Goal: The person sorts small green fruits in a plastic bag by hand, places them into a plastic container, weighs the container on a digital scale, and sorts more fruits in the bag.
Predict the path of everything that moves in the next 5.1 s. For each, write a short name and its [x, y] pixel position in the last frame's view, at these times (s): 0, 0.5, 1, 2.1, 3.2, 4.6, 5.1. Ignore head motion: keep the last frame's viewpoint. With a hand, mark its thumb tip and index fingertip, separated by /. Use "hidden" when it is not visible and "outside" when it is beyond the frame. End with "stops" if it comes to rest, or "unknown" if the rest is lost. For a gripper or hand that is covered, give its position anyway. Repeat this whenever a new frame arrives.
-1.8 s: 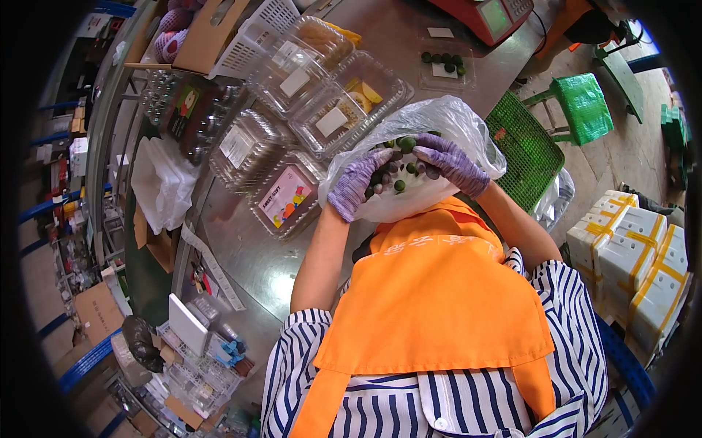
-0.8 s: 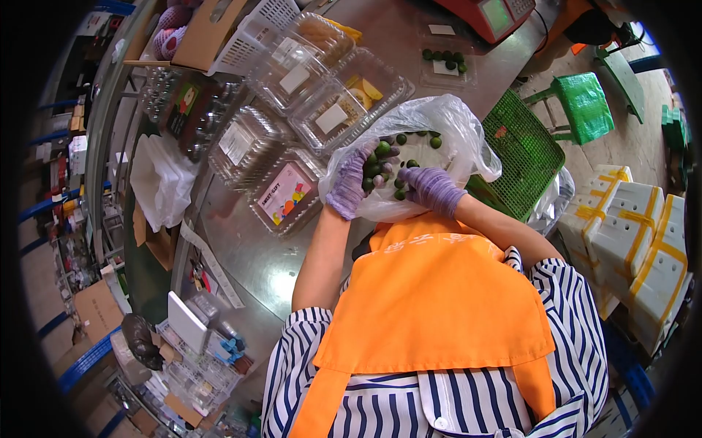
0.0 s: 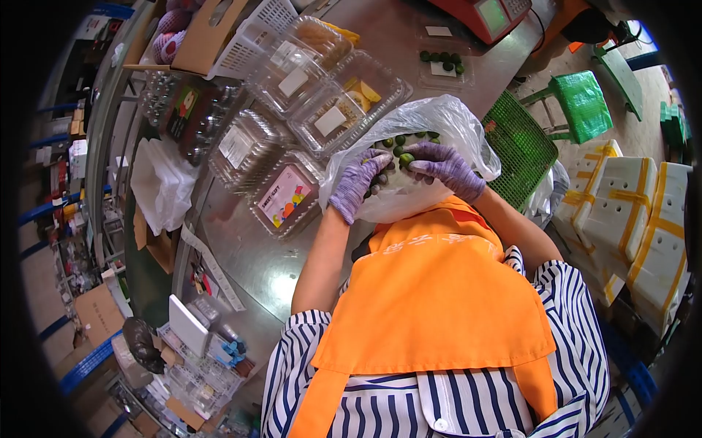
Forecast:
translucent white plastic bag: [412, 157] [408, 157] [405, 158] [403, 159] [398, 154] [386, 156] [387, 155]
handful of small green fruits: hidden hidden [351, 165] [363, 174] [329, 157] stops
left hand: [386, 158]/[389, 159] [363, 146]/[369, 152] [363, 160]/[362, 158] [379, 180]/[375, 166] [340, 152]/[329, 130] [344, 154]/[339, 139] [343, 155]/[338, 140]
right hand: [415, 166]/[406, 153] [413, 163]/[408, 148] [406, 153]/[401, 143] [400, 160]/[399, 152] [355, 168]/[349, 165] [385, 158]/[383, 150] [377, 167]/[374, 158]

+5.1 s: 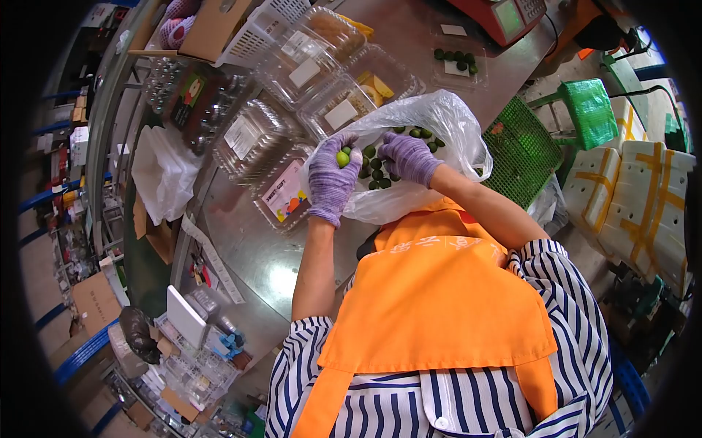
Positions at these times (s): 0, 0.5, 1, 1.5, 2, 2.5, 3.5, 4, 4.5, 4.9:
handful of small green fruits: [343, 157] [345, 150] [359, 154] [358, 155] [374, 155] [383, 153] [379, 151] [369, 147] [360, 140] [364, 136]
left hand: [354, 151]/[350, 135] [358, 145]/[352, 125] [370, 150]/[369, 138] [370, 151]/[368, 138] [392, 156]/[389, 136] [397, 158]/[392, 138] [389, 156]/[384, 139] [382, 153]/[376, 138] [369, 136]/[374, 133] [368, 134]/[375, 133]
right hand: [387, 165]/[384, 155] [423, 116]/[420, 105] [426, 118]/[423, 108] [404, 157]/[397, 141] [421, 141]/[406, 137] [435, 129]/[431, 117] [419, 94]/[412, 91] [409, 133]/[399, 124] [417, 122]/[401, 130] [407, 136]/[401, 126]

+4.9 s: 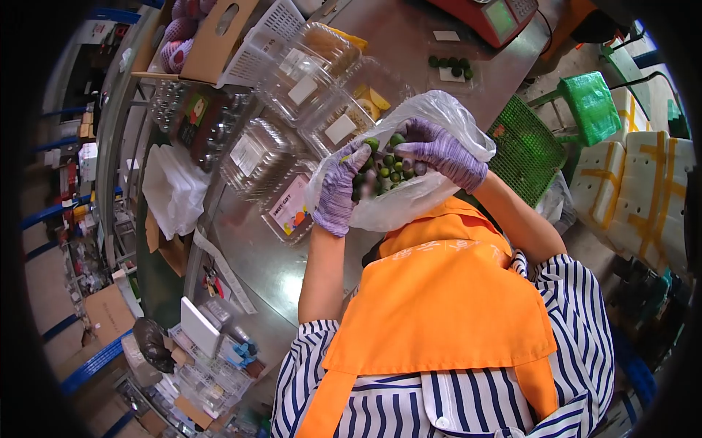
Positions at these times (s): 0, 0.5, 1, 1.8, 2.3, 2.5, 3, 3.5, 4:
translucent white plastic bag: [403, 161] [406, 162] [406, 162] [402, 158] [414, 176] [414, 174] [407, 174] [416, 178] [415, 177]
handful of small green fruits: [360, 151] [367, 150] [401, 61] hidden hidden hidden hidden hidden hidden
small round green fruit: [397, 140] [401, 138] [492, 59] hidden hidden hidden hidden hidden hidden
left hand: [363, 149]/[371, 147] [381, 154]/[378, 140] [421, 66]/[417, 58] [422, 191]/[418, 168] [402, 206]/[400, 199] [392, 171]/[393, 160] [395, 155]/[386, 152] [389, 200]/[384, 185] [380, 180]/[388, 181]
right hand: [400, 150]/[394, 140] [404, 153]/[403, 132] [491, 66]/[493, 57] [437, 160]/[429, 147] [443, 183]/[445, 176] [442, 188]/[442, 178] [423, 199]/[429, 188] [435, 186]/[423, 170] [425, 184]/[417, 168]

